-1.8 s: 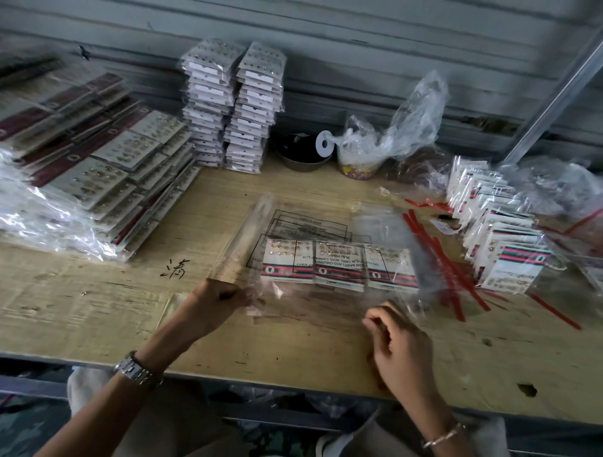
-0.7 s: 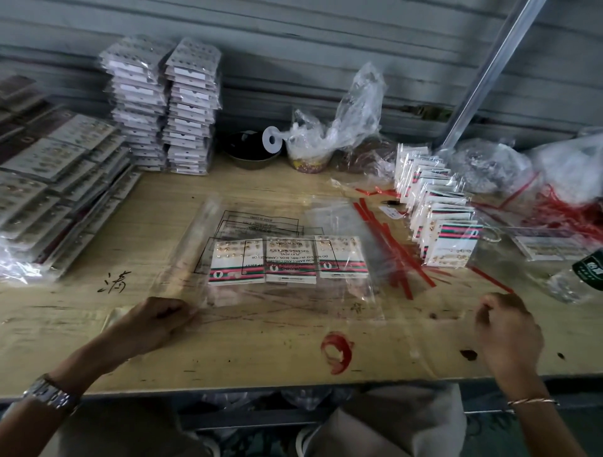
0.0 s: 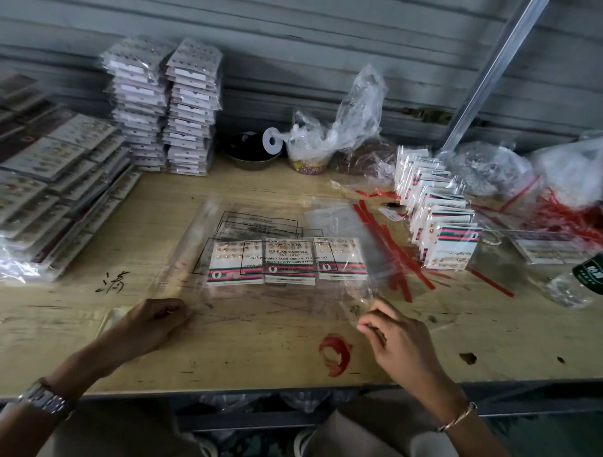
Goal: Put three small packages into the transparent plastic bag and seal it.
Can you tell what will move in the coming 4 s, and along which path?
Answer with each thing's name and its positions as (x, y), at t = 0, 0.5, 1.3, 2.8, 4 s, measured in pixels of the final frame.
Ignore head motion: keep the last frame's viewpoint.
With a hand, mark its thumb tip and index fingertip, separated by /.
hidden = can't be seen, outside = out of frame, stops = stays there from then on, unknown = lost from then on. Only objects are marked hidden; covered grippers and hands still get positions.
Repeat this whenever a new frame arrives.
clear plastic bag with three earring cards: (287, 263) (288, 262) (289, 262) (286, 262) (282, 245)
left hand: (190, 309)/(194, 325) (188, 307)/(193, 321) (187, 308)/(194, 320) (188, 302)/(197, 279) (186, 209)/(188, 205)
right hand: (359, 328)/(363, 334) (452, 325)/(451, 329) (414, 311)/(408, 301) (370, 301)/(359, 283) (360, 229)/(355, 217)

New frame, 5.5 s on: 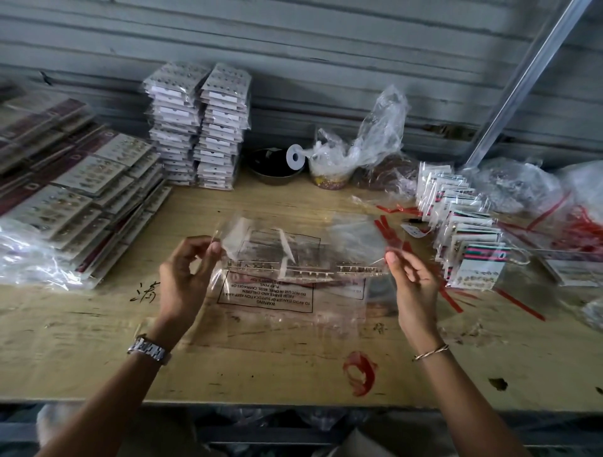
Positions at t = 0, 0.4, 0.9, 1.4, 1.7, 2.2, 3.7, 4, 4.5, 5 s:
clear plastic bag with three earring cards: (303, 270) (301, 267) (299, 277) (297, 284) (296, 287) (292, 293) stops
left hand: (218, 247)/(220, 244) (204, 240)/(211, 245) (202, 252)/(210, 259) (204, 259)/(209, 264) (201, 259)/(206, 273) (197, 275)/(202, 284) (201, 280)/(197, 302) (212, 279)/(190, 294) (289, 309)/(290, 288) (269, 322)/(269, 275)
right hand: (390, 256)/(389, 246) (393, 256)/(391, 249) (391, 265)/(382, 270) (383, 269)/(375, 282) (384, 273)/(379, 288) (375, 283)/(374, 303) (367, 294)/(374, 309) (373, 290)/(379, 297) (293, 306)/(285, 273) (319, 326)/(320, 278)

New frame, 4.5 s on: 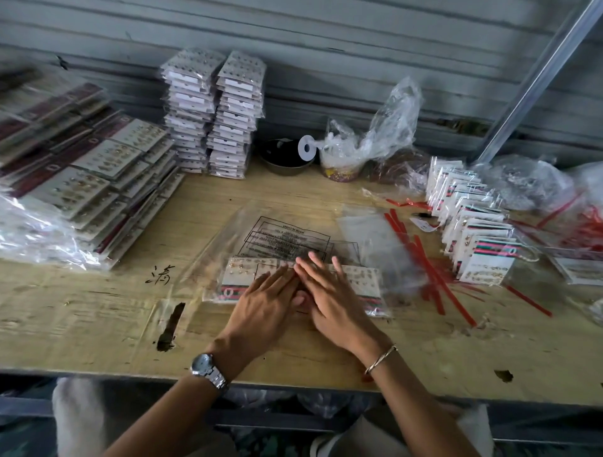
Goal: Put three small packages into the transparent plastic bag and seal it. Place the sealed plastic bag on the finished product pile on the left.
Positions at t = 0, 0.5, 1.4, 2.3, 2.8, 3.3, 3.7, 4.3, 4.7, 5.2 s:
clear plastic bag with three earring cards: (300, 285) (302, 284) (310, 258) (262, 239) (255, 249) (266, 255) (248, 249) (131, 164) (86, 146) (87, 147)
left hand: (301, 296)/(302, 275) (281, 307)/(281, 263) (244, 255)/(232, 230) (190, 265)/(204, 265) (206, 283)/(199, 271) (207, 282)/(207, 270) (190, 280)/(190, 274) (66, 224)/(86, 236) outside/(28, 207) (12, 180)/(51, 212)
right hand: (304, 293)/(297, 260) (330, 313)/(331, 267) (381, 265)/(379, 248) (310, 228)/(312, 213) (289, 252)/(287, 243) (325, 229)/(317, 233) (284, 243)/(285, 238) (168, 143)/(170, 145) (126, 123)/(143, 130) (122, 131)/(140, 127)

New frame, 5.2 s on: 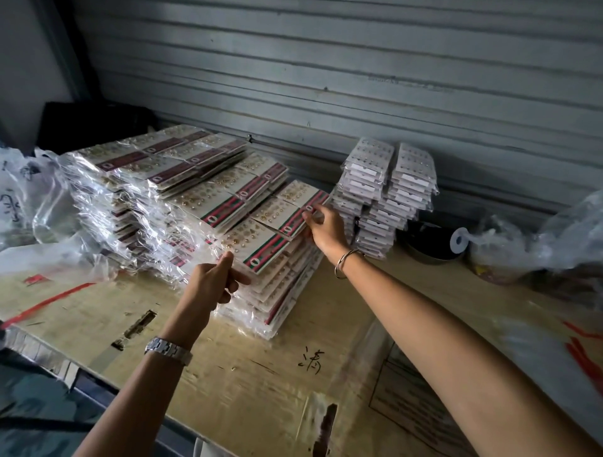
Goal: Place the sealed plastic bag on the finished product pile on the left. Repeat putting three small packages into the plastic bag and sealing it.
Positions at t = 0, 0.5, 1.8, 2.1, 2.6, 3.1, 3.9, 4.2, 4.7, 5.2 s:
clear plastic bag with warning print: (424, 396) (424, 396) (452, 392) (465, 404) (464, 400) (473, 399) (486, 406) (481, 403) (478, 402) (476, 400)
left hand: (230, 251)/(247, 282) (268, 276)/(283, 323) outside/(476, 414) outside/(490, 396) (484, 436)/(489, 384) (492, 409)/(492, 379) (532, 412)/(529, 397) (514, 418)/(524, 401) (516, 431)/(514, 414) (503, 422)/(509, 407)
right hand: (303, 211)/(313, 206) (325, 245)/(328, 234) (516, 440)/(493, 424) (526, 421)/(502, 402) (531, 408)/(506, 393) outside/(482, 420) (556, 452)/(536, 430) outside outside outside

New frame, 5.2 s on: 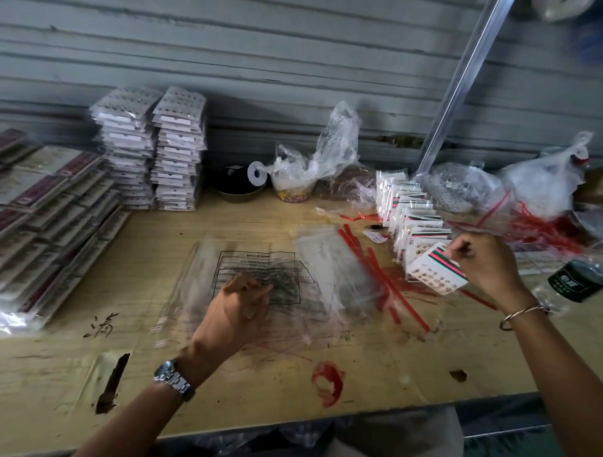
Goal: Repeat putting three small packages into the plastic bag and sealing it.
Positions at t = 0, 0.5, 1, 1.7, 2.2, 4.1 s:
small striped earring card package: (437, 269) (353, 347) (302, 304) (246, 307) (240, 301) (225, 301)
left hand: (265, 299)/(271, 286) (273, 295)/(274, 270) (285, 291)/(278, 267) (297, 289)/(290, 259) (274, 296)/(272, 270) (274, 307)/(283, 285)
right hand: (448, 255)/(447, 255) (369, 315)/(368, 311) (323, 302)/(328, 298) (291, 315)/(284, 314) (280, 316)/(279, 311) (287, 316)/(289, 329)

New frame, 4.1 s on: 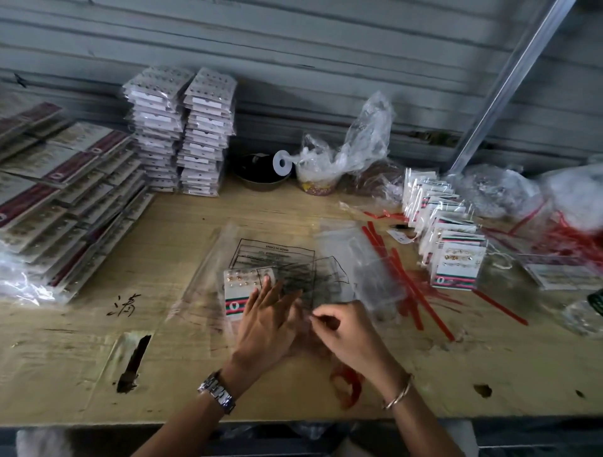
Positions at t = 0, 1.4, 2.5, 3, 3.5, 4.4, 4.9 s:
small striped earring card package: (457, 266) (460, 273) hidden (321, 305) (307, 281) (300, 279) (297, 276)
left hand: (297, 302)/(306, 280) (293, 317)/(299, 296) unknown
right hand: (311, 313)/(312, 326) (470, 279)/(472, 268) unknown

